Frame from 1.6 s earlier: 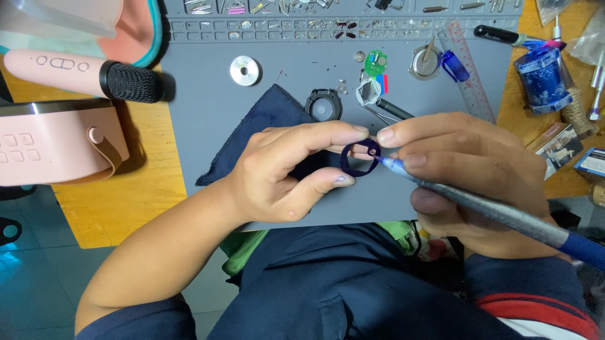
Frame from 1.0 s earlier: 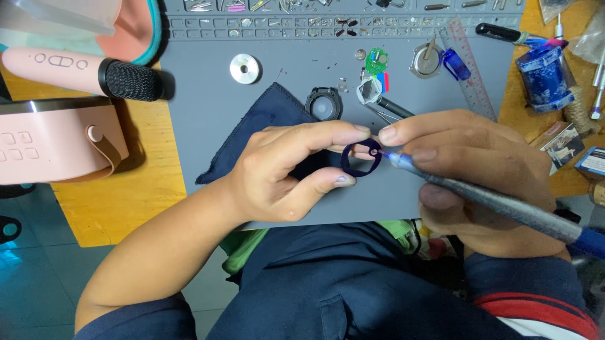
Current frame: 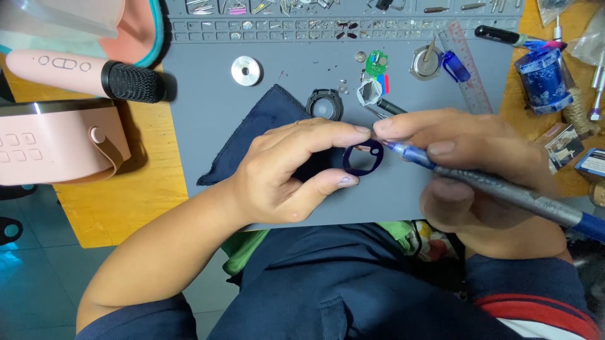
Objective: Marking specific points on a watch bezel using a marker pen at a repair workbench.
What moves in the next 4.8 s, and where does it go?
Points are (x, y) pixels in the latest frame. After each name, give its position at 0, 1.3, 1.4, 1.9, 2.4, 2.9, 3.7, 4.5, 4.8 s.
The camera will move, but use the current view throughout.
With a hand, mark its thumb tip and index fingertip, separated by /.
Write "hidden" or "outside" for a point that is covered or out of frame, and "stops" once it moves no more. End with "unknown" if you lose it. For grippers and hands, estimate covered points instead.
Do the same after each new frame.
blue and grey marker pen: (506, 191) (499, 205) (499, 207) (499, 209) (497, 206) (494, 211) (495, 207) (505, 202) (495, 202)
right hand: (441, 182)/(434, 149) (423, 187)/(418, 157) (416, 194)/(417, 158) (417, 198)/(417, 161) (420, 196)/(421, 157) (416, 198)/(413, 160) (420, 194)/(425, 157) (437, 178)/(433, 150) (424, 171)/(419, 154)

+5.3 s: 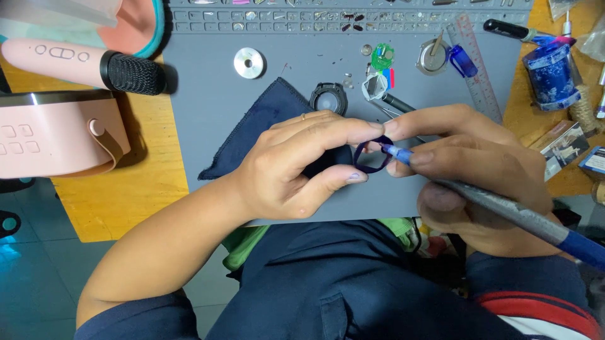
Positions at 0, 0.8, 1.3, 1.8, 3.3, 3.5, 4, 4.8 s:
dark blue watch bezel: (372, 154) (369, 152) (369, 181) (388, 152) (367, 138) stops
blue and grey marker pen: (501, 207) (456, 159) (421, 190) (443, 158) (443, 161) (494, 173) (490, 200) (491, 203)
left hand: (361, 168)/(373, 132) (351, 164)/(375, 123) (350, 194)/(375, 153) (354, 170)/(375, 115) (353, 158)/(362, 109) (350, 157)/(355, 105) (347, 154)/(350, 108) (353, 158)/(353, 110)
right hand: (434, 188)/(417, 158) (391, 194)/(433, 144) (367, 205)/(388, 176) (363, 194)/(426, 144) (379, 170)/(427, 144) (460, 161)/(479, 140) (420, 193)/(417, 157) (414, 199)/(411, 166)

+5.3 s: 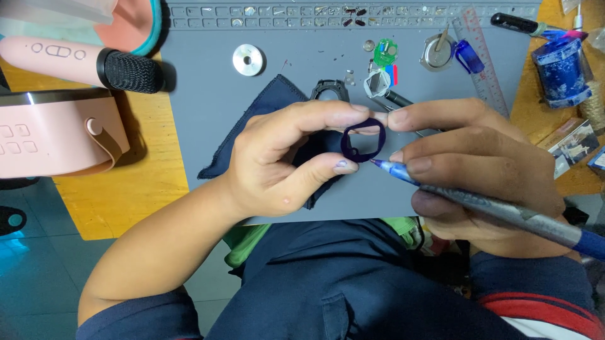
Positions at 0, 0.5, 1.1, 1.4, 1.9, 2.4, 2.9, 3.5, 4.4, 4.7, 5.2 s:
dark blue watch bezel: (363, 140) (363, 139) (363, 140) (364, 140) (362, 140) (362, 143) (362, 144) (362, 147) (370, 163) (366, 181) (388, 138)
blue and grey marker pen: (493, 207) (493, 207) (495, 209) (495, 210) (492, 209) (499, 203) (500, 204) (500, 200) (444, 169) (427, 187) (454, 159)
left hand: (349, 156)/(352, 112) (353, 158)/(353, 112) (351, 157)/(353, 109) (350, 156)/(354, 111) (349, 157)/(353, 112) (348, 159)/(351, 114) (348, 161)/(354, 113) (348, 163)/(354, 116) (343, 174)/(378, 126) (345, 185)/(375, 161) (355, 166)/(360, 110)
right hand: (418, 202)/(416, 171) (414, 203)/(412, 169) (417, 208)/(412, 170) (413, 209)/(418, 168) (415, 205)/(414, 170) (423, 192)/(423, 163) (432, 192)/(427, 162) (433, 188)/(429, 160) (397, 186)/(406, 151) (386, 201)/(381, 179) (392, 172)/(427, 142)

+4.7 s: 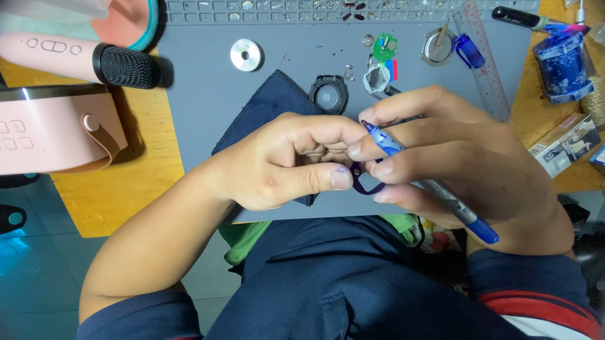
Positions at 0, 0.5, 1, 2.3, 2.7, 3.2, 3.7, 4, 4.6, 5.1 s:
dark blue watch bezel: (369, 177) (390, 133) (382, 131) (357, 150) (361, 152) stops
blue and grey marker pen: (430, 182) (458, 154) (442, 158) (502, 197) (498, 202) (493, 204) (498, 201) (498, 202) (499, 197) (503, 199)
left hand: (347, 180)/(378, 157) (358, 161)/(363, 104) (369, 150)/(355, 106) (362, 180)/(358, 123) (363, 180)/(363, 127) (364, 177)/(366, 127) (366, 183)/(362, 130) (364, 180)/(364, 130) stops
right hand: (389, 196)/(384, 174) (394, 168)/(431, 137) (399, 156)/(404, 139) (448, 201)/(442, 163) (432, 210)/(435, 163) (433, 213)/(430, 174) (444, 205)/(442, 166) (439, 211)/(437, 168) (449, 205)/(439, 159) (443, 207)/(439, 159)

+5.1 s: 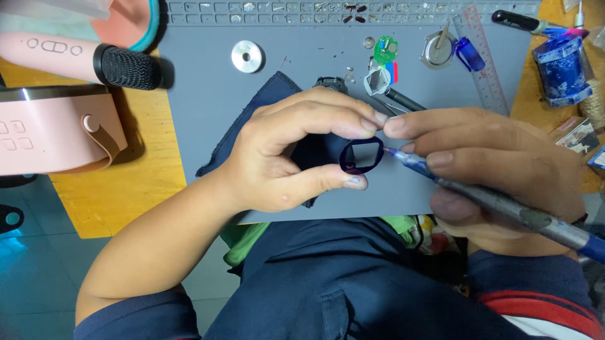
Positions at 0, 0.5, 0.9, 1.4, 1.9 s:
right hand: (440, 210)/(436, 163) (444, 210)/(442, 158) (441, 210)/(431, 162) (437, 213)/(432, 171) (434, 221)/(430, 173)

